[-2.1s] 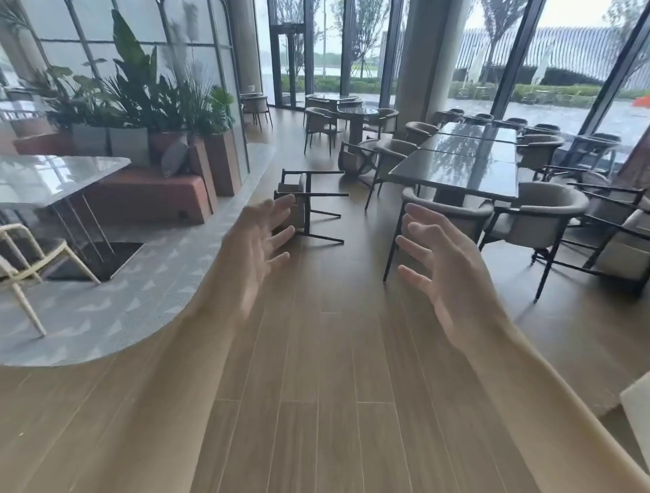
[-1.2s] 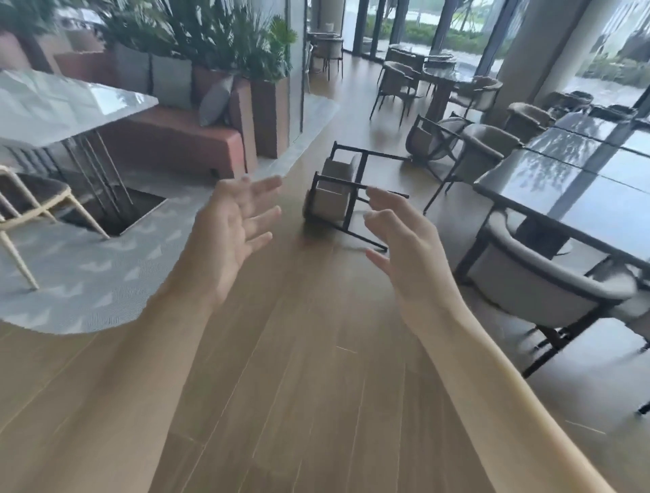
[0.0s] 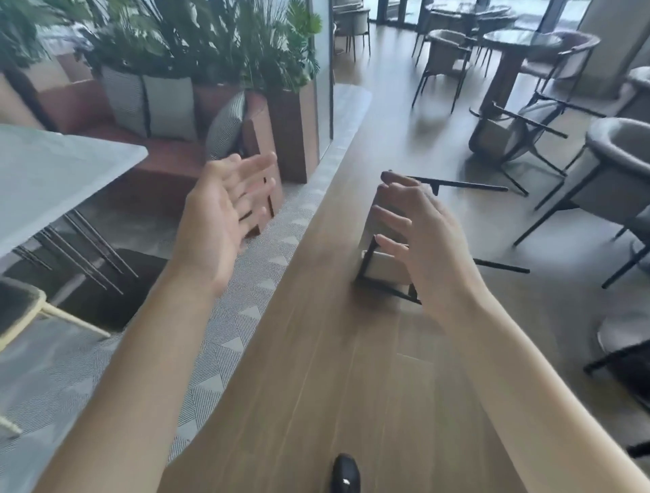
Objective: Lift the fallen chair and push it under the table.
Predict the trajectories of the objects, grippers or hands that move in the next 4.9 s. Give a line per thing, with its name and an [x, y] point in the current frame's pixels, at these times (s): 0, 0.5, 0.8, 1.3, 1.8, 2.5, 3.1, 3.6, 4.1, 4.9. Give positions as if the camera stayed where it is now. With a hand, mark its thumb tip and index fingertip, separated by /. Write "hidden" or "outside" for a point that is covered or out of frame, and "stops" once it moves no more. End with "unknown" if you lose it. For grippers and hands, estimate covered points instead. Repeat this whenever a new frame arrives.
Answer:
left hand: [231, 156]/[265, 150] [148, 100]/[172, 96] [130, 58]/[151, 53] [184, 38]/[201, 41] [280, 21]/[293, 25] [328, 27]/[339, 27] [334, 12]/[343, 12] [349, 19]/[361, 22] [377, 42]/[390, 51] [399, 112]/[406, 123]
right hand: [382, 181]/[368, 164] [243, 102]/[232, 94] [210, 65]/[201, 57] [234, 43]/[228, 37] [310, 34]/[309, 28] [350, 45]/[349, 40] [347, 32]/[345, 26] [356, 36]/[354, 32] [381, 62]/[380, 53] [397, 129]/[399, 128]

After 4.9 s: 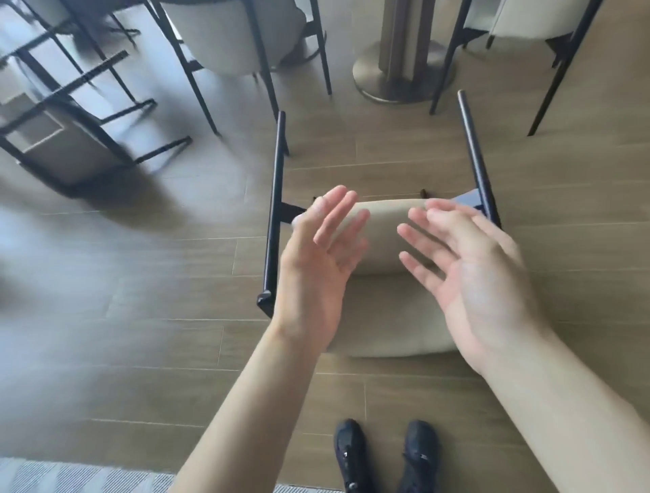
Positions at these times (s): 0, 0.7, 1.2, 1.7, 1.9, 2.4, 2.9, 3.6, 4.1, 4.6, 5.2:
beige armchair with black legs: [378, 266] [378, 266] [378, 266] [378, 266] [378, 266] [372, 303] [376, 298] [373, 201] [378, 167] [375, 137] [369, 102]
left hand: [334, 205]/[351, 191] [357, 319]/[361, 316] [360, 341]/[361, 343] [363, 344]/[361, 351] [360, 340]/[357, 346] [354, 335]/[352, 342] [358, 342]/[357, 358] [345, 271]/[343, 293] [366, 252]/[353, 244] [357, 219]/[367, 175] [353, 173]/[363, 131]
right hand: [431, 211]/[426, 204] [387, 323]/[386, 324] [386, 346]/[388, 349] [387, 346]/[389, 353] [390, 344]/[392, 351] [394, 339]/[393, 343] [406, 342]/[405, 356] [410, 259]/[414, 274] [400, 226]/[413, 244] [405, 186]/[417, 192] [393, 171]/[407, 118]

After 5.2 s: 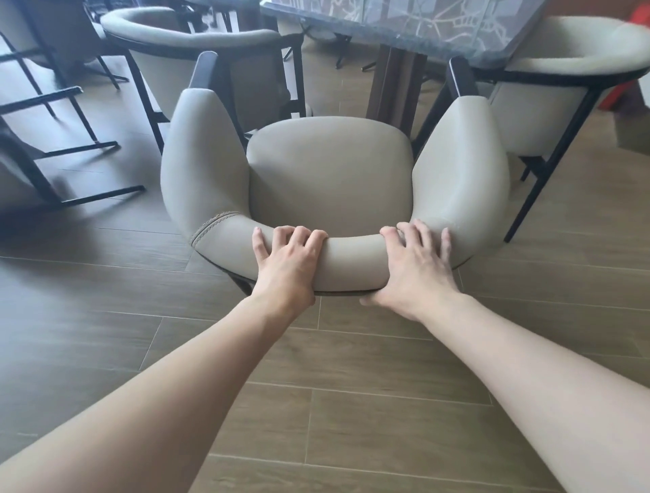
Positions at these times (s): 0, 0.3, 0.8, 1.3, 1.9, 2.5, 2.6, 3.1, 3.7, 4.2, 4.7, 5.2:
beige armchair with black legs: [333, 198] [332, 184] [326, 161] [326, 155] [318, 152] [315, 134] [323, 131] [345, 122] [358, 115] [358, 115] [394, 188] [394, 188]
left hand: [301, 289]/[322, 234] [309, 269]/[322, 207] [313, 212]/[320, 167] [311, 184]/[316, 147] [255, 170]/[279, 143] [226, 128]/[263, 114] [232, 124]/[269, 110] [265, 105]/[297, 93] [280, 96]/[314, 83] [282, 97]/[310, 74] [258, 8]/outside outside
right hand: [357, 298]/[383, 228] [347, 265]/[381, 202] [345, 206]/[374, 157] [337, 179]/[366, 142] [339, 176]/[357, 143] [295, 145]/[319, 119] [298, 141]/[324, 116] [324, 123]/[349, 103] [336, 114]/[360, 93] [335, 118]/[357, 97] [290, 8]/[313, 6] outside

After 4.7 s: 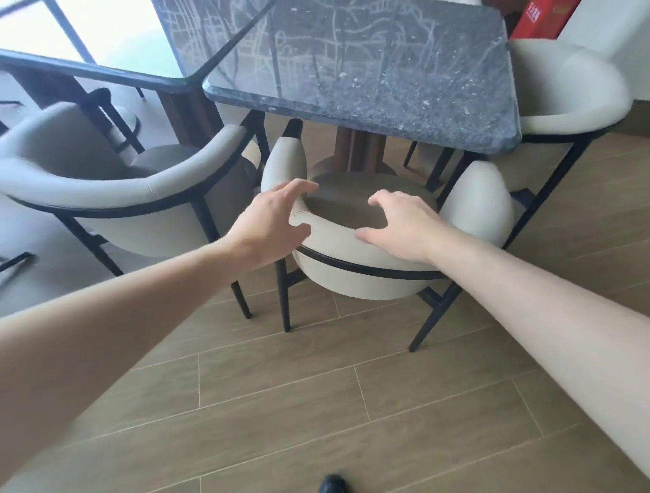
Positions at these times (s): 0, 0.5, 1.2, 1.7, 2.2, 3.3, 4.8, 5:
left hand: [300, 222]/[314, 181] [17, 98]/[30, 22] unknown
right hand: [353, 226]/[367, 196] [129, 112]/[157, 60] unknown

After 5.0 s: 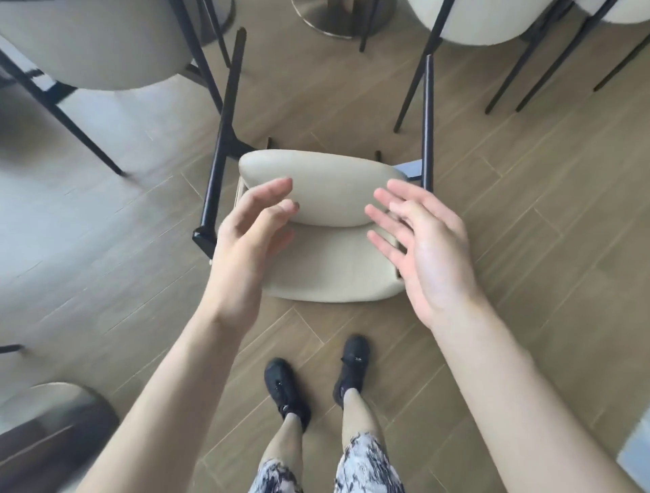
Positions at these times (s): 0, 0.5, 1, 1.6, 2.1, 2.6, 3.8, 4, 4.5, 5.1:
beige armchair with black legs: [325, 222] [325, 222] [325, 222] [325, 222] [318, 251] [323, 231] [346, 87] [350, 71] [355, 42] [354, 18]
left hand: [290, 207]/[293, 181] [295, 263]/[292, 254] [308, 290]/[310, 292] [300, 288]/[295, 294] [295, 279]/[298, 287] [296, 273]/[299, 283] [317, 172]/[329, 130] [319, 155]/[330, 112] [324, 135]/[335, 92] [318, 114]/[334, 67]
right hand: [395, 203]/[387, 184] [352, 262]/[350, 257] [333, 298]/[332, 298] [331, 287]/[330, 293] [334, 283]/[332, 287] [344, 271]/[340, 283] [361, 138]/[371, 164] [369, 116]/[374, 148] [362, 146]/[380, 85] [368, 124]/[380, 63]

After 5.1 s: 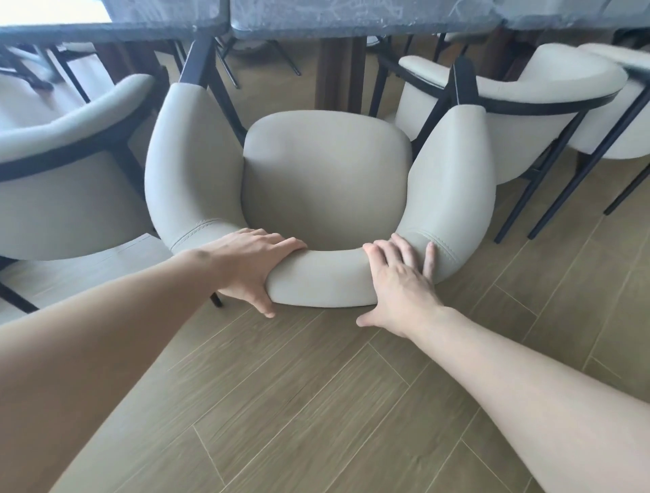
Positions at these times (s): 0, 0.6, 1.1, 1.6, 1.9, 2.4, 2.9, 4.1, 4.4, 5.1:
beige armchair with black legs: [325, 198] [314, 181] [319, 154] [314, 130] [304, 138] [288, 129] [285, 104] [281, 79] [272, 52] outside
left hand: [279, 319]/[305, 249] [252, 282]/[269, 243] [281, 233]/[281, 194] [275, 215]/[297, 177] [269, 226]/[284, 200] [263, 232]/[271, 181] [255, 185]/[272, 142] [251, 132]/[266, 94] [220, 114]/[238, 84] outside
right hand: [357, 321]/[368, 242] [389, 291]/[373, 240] [388, 233]/[372, 190] [384, 221]/[364, 182] [391, 225]/[366, 191] [379, 195]/[356, 165] [355, 168]/[347, 135] [342, 132]/[332, 108] [293, 105]/[303, 92] outside

